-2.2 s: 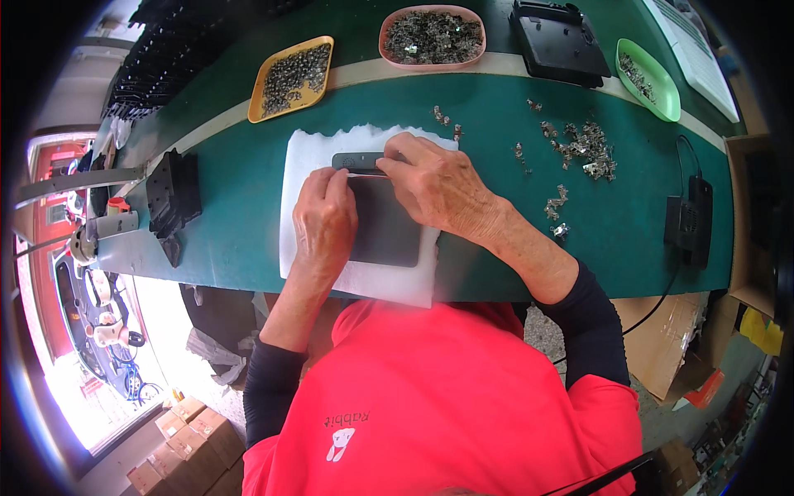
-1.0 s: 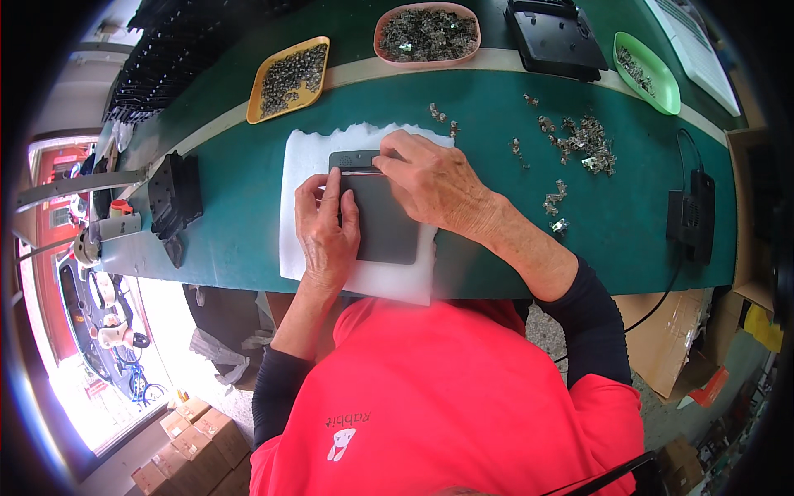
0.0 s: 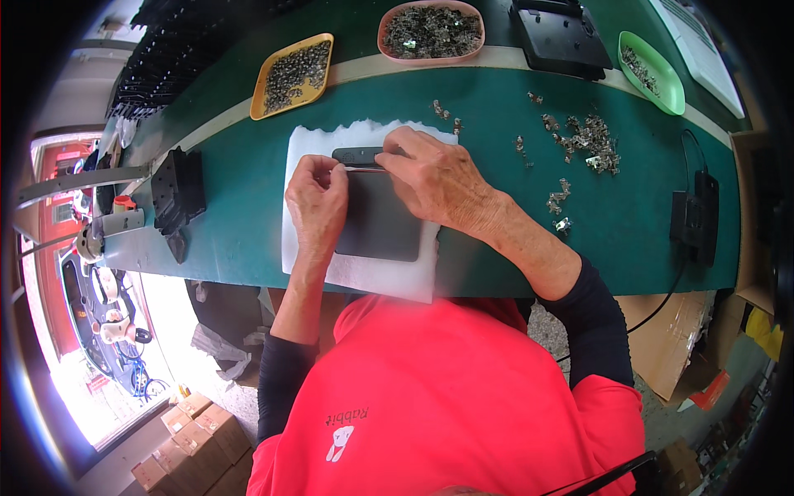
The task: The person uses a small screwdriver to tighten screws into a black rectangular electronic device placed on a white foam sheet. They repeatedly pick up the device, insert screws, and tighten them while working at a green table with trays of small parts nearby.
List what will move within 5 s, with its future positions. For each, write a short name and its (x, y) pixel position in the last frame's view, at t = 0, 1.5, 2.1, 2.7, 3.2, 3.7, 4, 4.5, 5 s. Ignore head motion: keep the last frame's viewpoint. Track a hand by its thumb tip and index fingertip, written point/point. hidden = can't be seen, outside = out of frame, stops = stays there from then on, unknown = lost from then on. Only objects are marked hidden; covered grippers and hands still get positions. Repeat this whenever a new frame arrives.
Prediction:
small yellow-handled screwdriver: (381, 170) (360, 169) (361, 166) (394, 163) (400, 159) (401, 156) (404, 161) (400, 161) (397, 155)
left hand: (340, 165)/(335, 169) (347, 191)/(343, 171) (349, 188)/(345, 169) (349, 188)/(349, 167) (377, 177)/(373, 160) (376, 161)/(373, 150) stops
right hand: (396, 174)/(394, 168) (383, 182)/(385, 180) (385, 179)/(384, 179) (420, 171)/(408, 164) (425, 172)/(420, 167) (424, 170)/(421, 167) (430, 177)/(423, 172) (426, 172)/(424, 171) (423, 170)/(420, 168)

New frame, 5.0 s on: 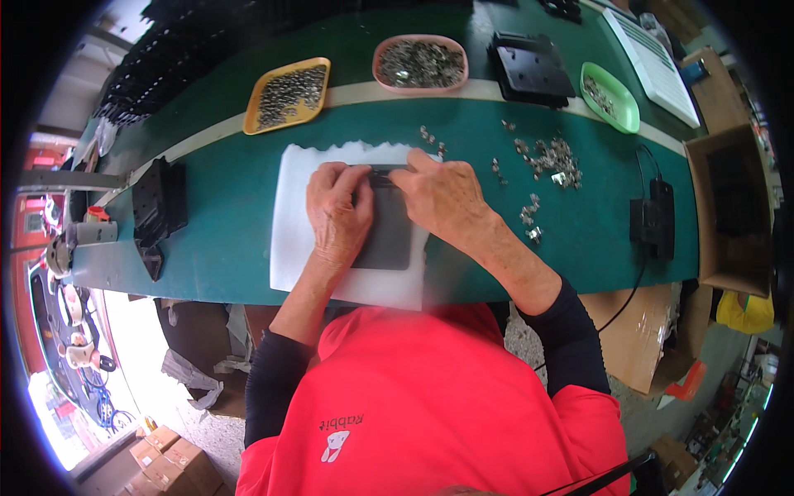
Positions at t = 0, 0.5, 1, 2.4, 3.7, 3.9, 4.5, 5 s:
black rectangular device: (377, 216) (389, 216) (397, 208) (397, 202) (382, 216) stops
small yellow-handled screwdriver: (387, 177) (403, 175) (408, 168) (407, 164) (394, 172) (394, 173) (397, 176) (390, 173)
left hand: (363, 182)/(365, 171) (377, 174)/(373, 171) (386, 161)/(381, 156) (385, 158)/(391, 155) (364, 173)/(364, 160) (363, 173)/(364, 160) (366, 174)/(366, 159) (367, 174)/(371, 160)
right hand: (410, 191)/(407, 190) (413, 180)/(408, 176) (421, 168)/(415, 163) (419, 168)/(412, 163) (421, 182)/(406, 173) (422, 185)/(406, 175) (420, 183)/(405, 175) (421, 186)/(412, 181)

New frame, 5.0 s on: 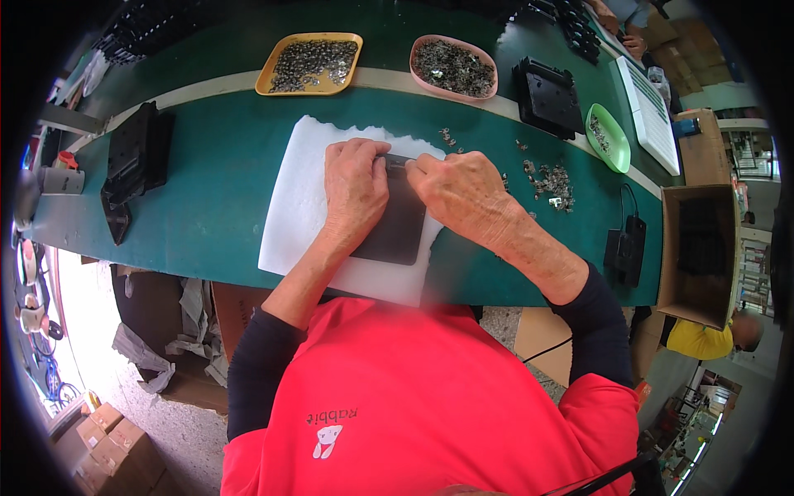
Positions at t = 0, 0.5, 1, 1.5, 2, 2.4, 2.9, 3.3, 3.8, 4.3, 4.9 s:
black rectangular device: (388, 208) (388, 207) (379, 200) (382, 203) (381, 203) (385, 206) (378, 196) (380, 193) (328, 163) (336, 199) (336, 199)
small yellow-handled screwdriver: (404, 165) (402, 163) (400, 161) (374, 168) (368, 168) (375, 165) (384, 162) (448, 179) (449, 181) (410, 207) (401, 210)
left hand: (378, 161)/(385, 148) (385, 161)/(386, 148) (346, 155)/(338, 135) (346, 170)/(344, 154) (346, 170)/(346, 150) (350, 172)/(353, 157) (355, 155)/(347, 149) (348, 155)/(343, 151) (342, 152)/(362, 131) (374, 226)/(371, 209) (374, 221)/(371, 213)
right hand: (434, 184)/(426, 177) (416, 182)/(416, 180) (429, 175)/(416, 167) (399, 183)/(387, 169) (393, 185)/(386, 172) (384, 187)/(384, 184) (411, 175)/(399, 165) (431, 180)/(431, 162) (433, 180)/(432, 166) (419, 208)/(417, 207) (414, 209)/(412, 210)

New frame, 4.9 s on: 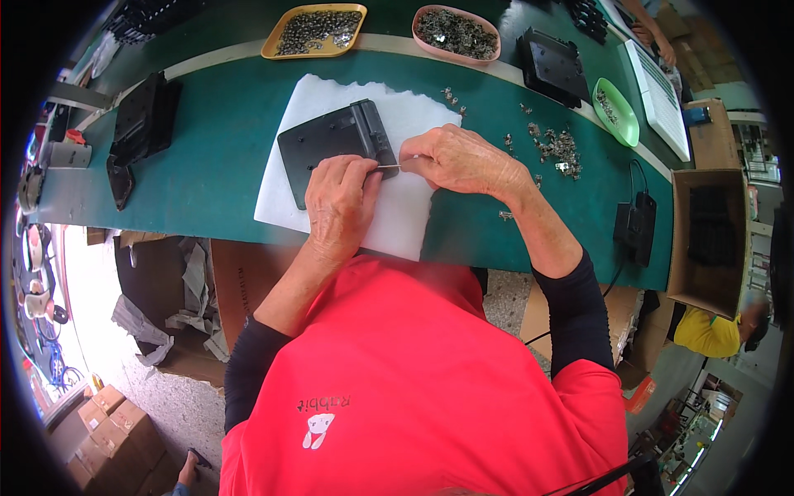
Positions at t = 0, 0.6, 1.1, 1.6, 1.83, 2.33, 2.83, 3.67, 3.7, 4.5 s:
small yellow-handled screwdriver: (401, 165) (399, 171) (394, 177) (390, 169) (390, 174) (385, 174) (390, 172) (390, 176) (390, 175) (432, 152)
left hand: (374, 176)/(370, 166) (374, 174)/(371, 169) (372, 176)/(371, 171) (370, 162)/(362, 160) (374, 163)/(365, 165) (371, 162)/(363, 164) (367, 173)/(368, 160) (368, 177)/(376, 167) (368, 178)/(375, 167) (373, 173)/(374, 150)
right hand: (414, 162)/(412, 166) (422, 178)/(418, 177) (418, 198)/(411, 176) (413, 186)/(410, 178) (407, 196)/(411, 190) (406, 200)/(399, 169) (408, 194)/(411, 187) (410, 199)/(403, 168) (409, 198)/(402, 167) (422, 152)/(418, 141)

